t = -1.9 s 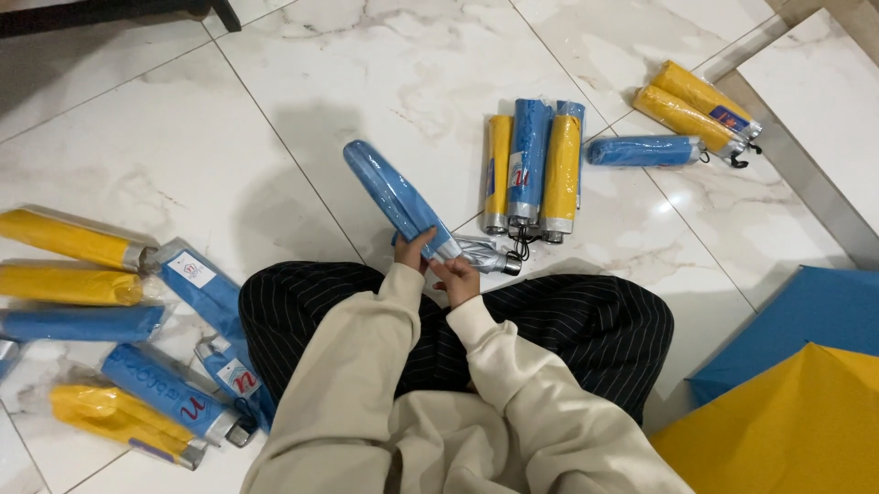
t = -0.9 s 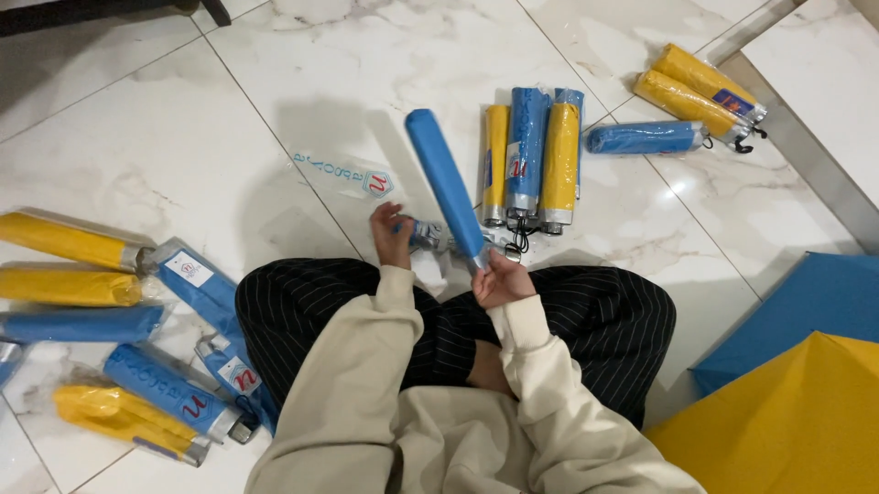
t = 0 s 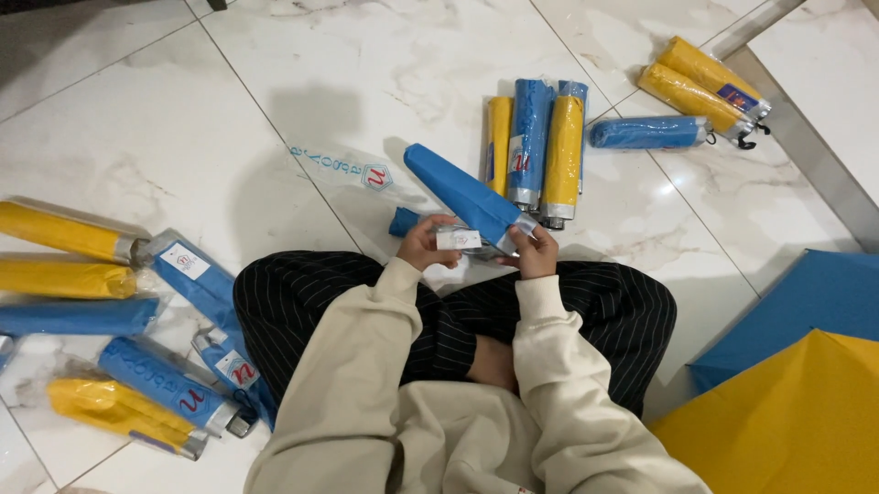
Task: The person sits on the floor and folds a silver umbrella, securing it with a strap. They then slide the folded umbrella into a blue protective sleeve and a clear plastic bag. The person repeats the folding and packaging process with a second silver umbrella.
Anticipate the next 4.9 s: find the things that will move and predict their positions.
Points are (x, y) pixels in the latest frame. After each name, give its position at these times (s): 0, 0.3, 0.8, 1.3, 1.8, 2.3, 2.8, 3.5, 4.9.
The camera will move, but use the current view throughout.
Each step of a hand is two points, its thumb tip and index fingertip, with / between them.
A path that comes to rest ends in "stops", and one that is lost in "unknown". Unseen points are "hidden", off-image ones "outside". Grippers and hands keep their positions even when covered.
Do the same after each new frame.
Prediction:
blue fabric umbrella sleeve: (470, 196) (453, 221) (452, 212) (450, 205) (451, 214) (430, 227) (407, 241) (361, 228) (409, 195)
folded silver and blue umbrella: (446, 236) (446, 236) (446, 236) (446, 236) (446, 236) (446, 236) (446, 236) (474, 226) (471, 274)
left hand: (459, 259)/(456, 221) (450, 242)/(443, 206) (464, 233)/(459, 236) (451, 230)/(443, 226) (448, 233)/(436, 208) (461, 271)/(476, 214) (449, 256)/(459, 218) (414, 229)/(408, 200) (435, 234)/(435, 221)
right hand: (513, 227)/(515, 221) (496, 242)/(500, 237) (476, 244)/(499, 236) (466, 246)/(489, 235) (473, 242)/(494, 232) (476, 252)/(483, 231) (485, 244)/(481, 228) (454, 231)/(460, 193) (463, 245)/(451, 229)

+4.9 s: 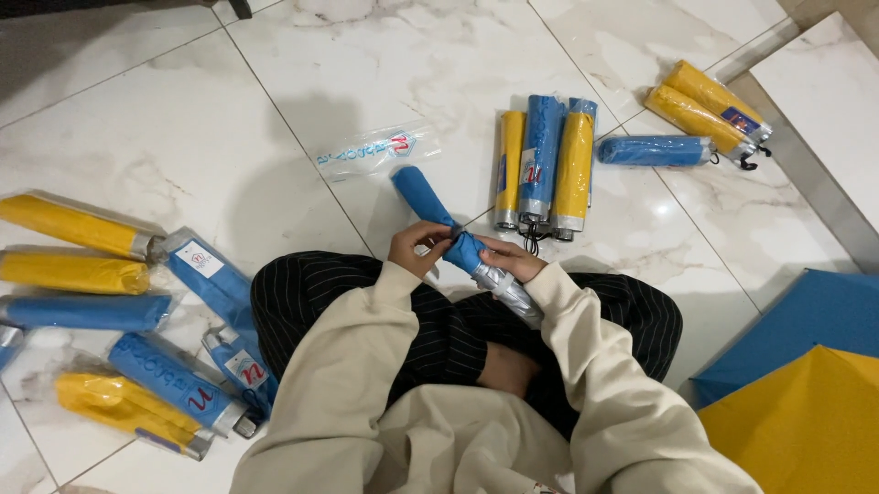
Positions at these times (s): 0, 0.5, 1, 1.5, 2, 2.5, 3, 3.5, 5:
blue fabric umbrella sleeve: (426, 203) (410, 205) (424, 199) (431, 189) (398, 193) (417, 188) (427, 191) (450, 197) (464, 224)
folded silver and blue umbrella: (494, 279) (485, 273) (477, 262) (466, 251) (448, 262) (451, 275) (446, 246) (455, 217) (467, 229)
left hand: (450, 241)/(451, 229) (440, 236)/(442, 234) (449, 241)/(448, 242) (443, 225)/(447, 231) (437, 230)/(431, 226) (447, 235)/(453, 239) (464, 240)/(438, 232) (486, 280)/(474, 251) (485, 282)/(484, 276)
right hand: (478, 253)/(465, 237) (462, 253)/(460, 228) (466, 254)/(472, 230) (461, 255)/(480, 238) (459, 301)/(477, 271) (459, 260)/(436, 285) (468, 257)/(443, 271) (478, 270)/(463, 277) (490, 256)/(490, 257)

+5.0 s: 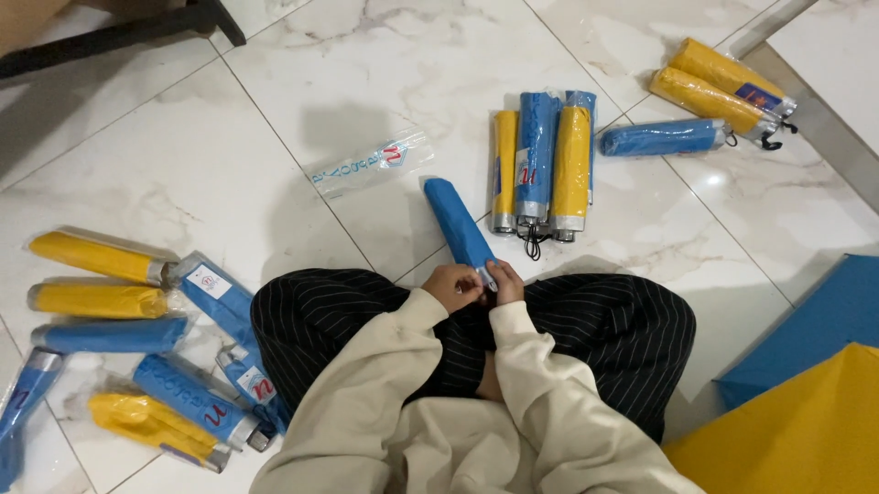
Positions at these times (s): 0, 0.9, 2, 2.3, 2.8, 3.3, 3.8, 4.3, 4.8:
blue fabric umbrella sleeve: (460, 231) (463, 220) (538, 287) (513, 287) (499, 283) (495, 283) (493, 280) (504, 284) (499, 293)
clear printed plastic bag: (368, 165) (365, 183) (404, 242) (401, 241) (374, 208) (388, 200) (392, 211) (399, 211) (399, 213)
folded silver and blue umbrella: (463, 236) (463, 220) (538, 287) (513, 287) (499, 283) (495, 283) (493, 280) (504, 284) (499, 293)
left hand: (481, 290)/(480, 284) (409, 191)/(402, 145) (447, 249)/(458, 231) (453, 258)/(463, 242) (434, 252)/(426, 212) (418, 260)/(449, 213) (429, 249)/(443, 221) (453, 232)/(446, 209) (459, 243)/(449, 236)
right hand: (492, 261)/(492, 262) (462, 248)/(481, 214) (521, 279)/(510, 232) (492, 283)/(486, 243) (485, 267)/(482, 245) (483, 272)/(491, 256) (480, 279)/(486, 251) (496, 259)/(493, 243) (489, 280)/(483, 246)

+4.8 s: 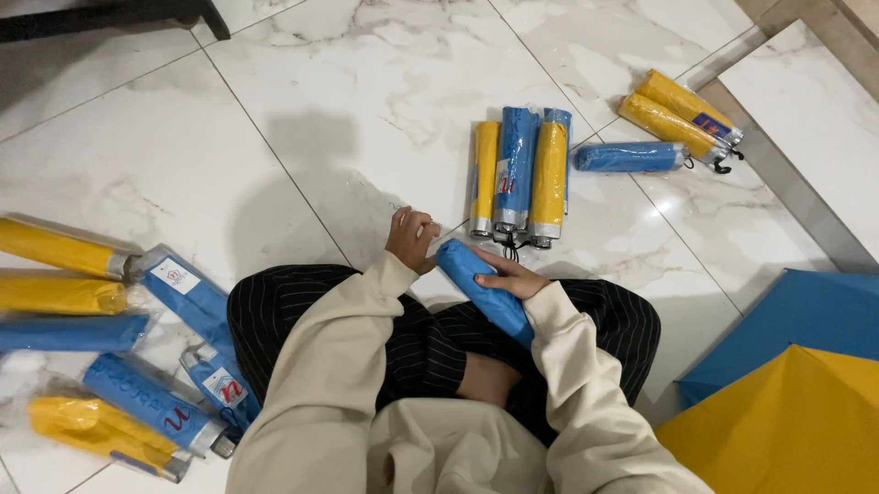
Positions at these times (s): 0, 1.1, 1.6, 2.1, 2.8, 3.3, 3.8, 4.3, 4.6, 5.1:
blue fabric umbrella sleeve: (485, 291) (484, 288) (474, 291) (466, 268) (439, 287) (428, 284) (429, 272) (416, 249) (416, 243) (427, 215)
clear printed plastic bag: (389, 210) (445, 188) (440, 188) (405, 162) (366, 203) (358, 201) (383, 195) (385, 204) (399, 215) (426, 212)
folded silver and blue umbrella: (485, 291) (484, 288) (474, 291) (466, 268) (442, 291) (428, 284) (429, 272) (416, 249) (418, 247) (427, 215)
white paper tag: hidden hidden hidden hidden hidden (445, 289) (441, 281) (433, 264) (423, 247) (437, 240)
left hand: (445, 243)/(436, 235) (434, 250)/(444, 231) (426, 239)/(431, 235) (439, 251)/(440, 252) (423, 244)/(401, 250) (417, 238)/(401, 245) (434, 249)/(428, 242) (430, 248)/(419, 243) (441, 245)/(432, 242) (462, 267)/(458, 258)
right hand: (476, 278)/(470, 246) (470, 275)/(465, 238) (465, 278)/(461, 242) (448, 258)/(464, 219) (498, 294)/(503, 292) (449, 296)/(444, 276) (440, 297)/(442, 270) (429, 300)/(456, 263) (447, 319)/(459, 274) (436, 283)/(456, 240)

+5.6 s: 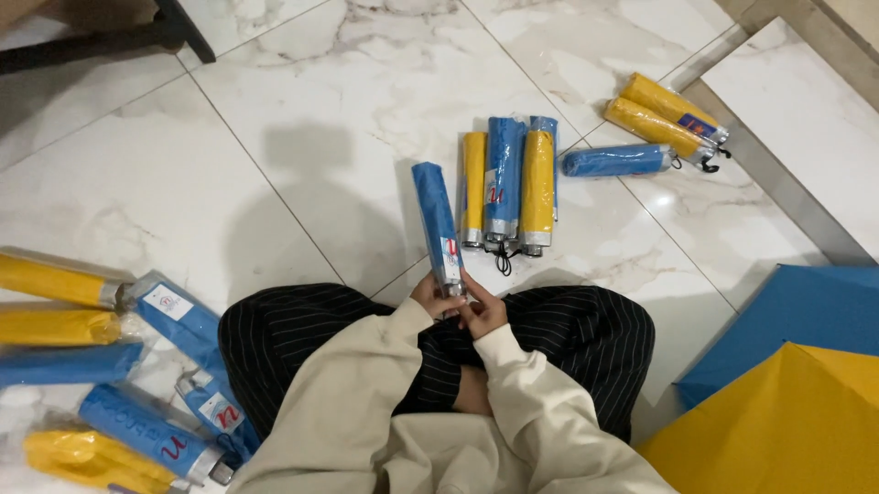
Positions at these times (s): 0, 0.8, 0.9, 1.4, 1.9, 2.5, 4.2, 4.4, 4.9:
blue fabric umbrella sleeve: (438, 226) (487, 170) (484, 174) (485, 159) (516, 159) (607, 129) (729, 165) stops
clear printed plastic bag: (437, 222) (487, 170) (484, 174) (485, 159) (516, 159) (607, 129) (729, 165) stops
folded silver and blue umbrella: (438, 226) (487, 170) (484, 174) (485, 159) (516, 159) (607, 129) (729, 165) stops
bunch of packaged yellow and blue umbrellas: (508, 184) (515, 171) (510, 173) (509, 156) (552, 151) (642, 102) (664, 132) stops
packaged blue umbrella: (617, 161) (617, 161) (617, 161) (617, 161) (595, 176) (656, 89) (778, 122) stops
yellow umbrella with silver lining: (780, 428) (780, 428) (780, 428) (780, 428) (780, 428) (780, 428) outside outside outside
left hand: (468, 302)/(456, 279) (501, 198)/(453, 165) (489, 174)/(434, 160) (524, 168)/(456, 148) (550, 179)/(490, 156) (653, 160)/(595, 150) outside outside outside
right hand: (460, 301)/(465, 271) (553, 208)/(572, 193) (555, 191)/(582, 182) (529, 185)/(542, 169) (601, 158)/(598, 168) (658, 106)/(662, 97) unknown

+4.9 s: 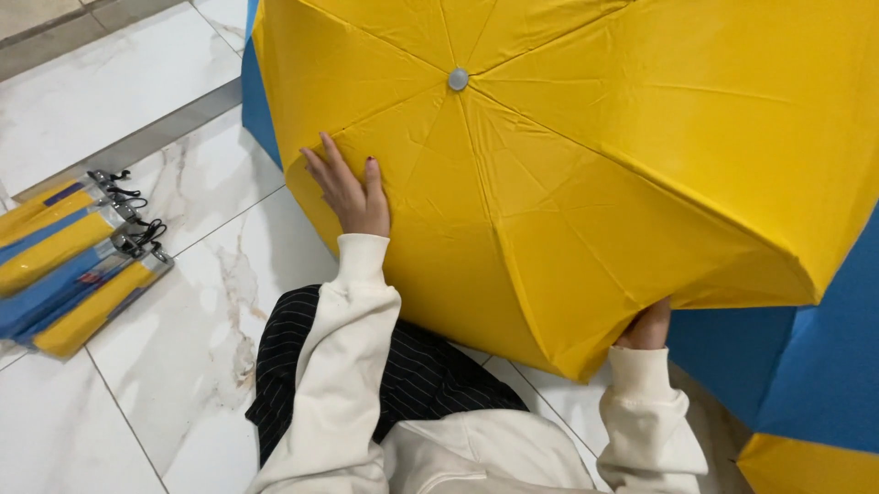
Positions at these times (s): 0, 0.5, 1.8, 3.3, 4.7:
yellow umbrella with silver lining: (522, 144) (462, 112) outside outside (164, 445)
left hand: (370, 156)/(324, 131) (367, 251)/(318, 191) unknown
right hand: (680, 266)/(680, 275) (443, 186)/(399, 166) (91, 382)/(46, 368) outside outside

